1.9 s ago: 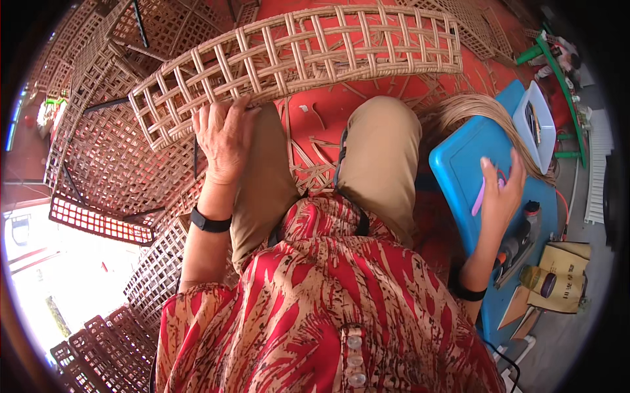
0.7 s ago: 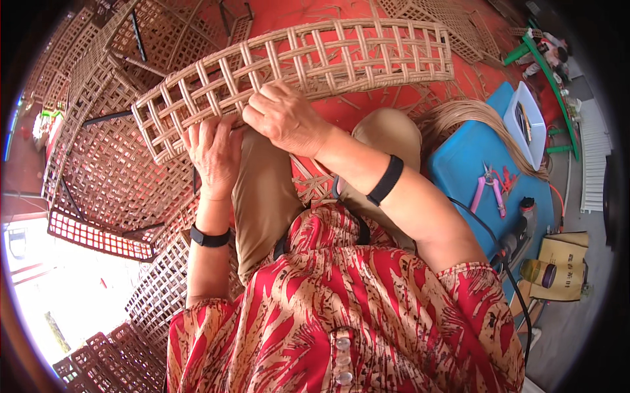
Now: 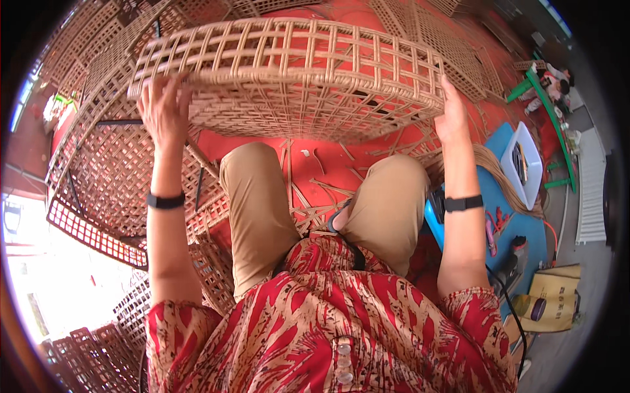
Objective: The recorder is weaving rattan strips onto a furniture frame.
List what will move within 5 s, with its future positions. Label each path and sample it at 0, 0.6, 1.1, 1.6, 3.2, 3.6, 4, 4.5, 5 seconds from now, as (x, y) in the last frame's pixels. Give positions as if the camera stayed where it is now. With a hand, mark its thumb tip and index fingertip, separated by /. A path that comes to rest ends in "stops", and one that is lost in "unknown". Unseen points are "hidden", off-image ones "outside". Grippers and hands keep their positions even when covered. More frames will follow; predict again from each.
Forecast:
woven rattan furniture frame: (293, 74) (275, 126) (270, 148) (266, 178) (265, 186) (263, 180) (270, 184) stops
left hand: (190, 86)/(186, 71) (213, 38)/(181, 39) (183, 66)/(164, 62) (167, 81)/(154, 74) (187, 168)/(189, 163) (190, 168)/(194, 163) stops
right hand: (443, 75)/(430, 73) (384, 211)/(368, 177) (266, 166)/(251, 146) (230, 159)/(222, 145) (230, 144)/(216, 137) (236, 129)/(221, 125) (238, 117)/(221, 115) (249, 106)/(230, 106) (252, 120)/(235, 99)

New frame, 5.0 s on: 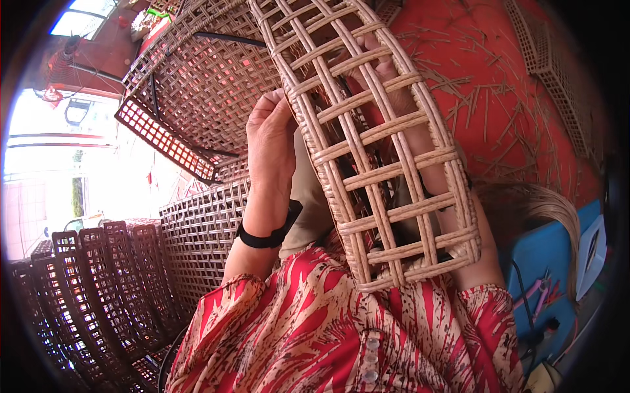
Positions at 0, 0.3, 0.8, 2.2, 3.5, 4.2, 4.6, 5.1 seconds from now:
woven rattan furniture frame: (364, 136) (367, 138) (369, 132) (372, 107) (366, 101) (380, 105) (387, 123) (383, 140)
flat rattan strip: hidden hidden (469, 47) hidden hidden (323, 58) (242, 90) (214, 113)
left hand: (287, 93)/(292, 93) (288, 92)/(293, 93) (290, 92)/(295, 91) (291, 90)/(303, 87) (306, 85)/(315, 86) (297, 59)/(308, 84) (147, 116)/(165, 138) (115, 158)/(129, 182)
right hand: (363, 65)/(349, 41) (393, 48)/(378, 41) (435, 42)/(427, 27) (433, 52)/(413, 55) (357, 67)/(334, 73) (356, 55)/(336, 63) (358, 45)/(335, 51) (338, 36)/(316, 41)

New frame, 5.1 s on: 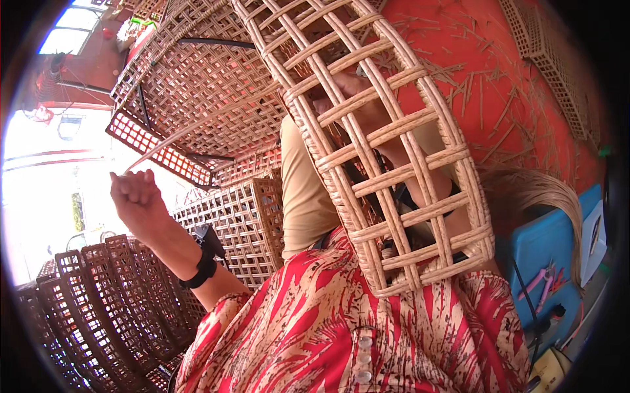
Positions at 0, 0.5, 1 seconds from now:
woven rattan furniture frame: (372, 138) (374, 133) (366, 120)
flat rattan strip: (202, 123) (266, 106) (278, 89)
left hand: (109, 176)/(124, 198) (234, 96)/(235, 92) (260, 94)/(268, 126)
right hand: (318, 35)/(297, 42) (315, 33)/(294, 40) (371, 58)/(341, 63)

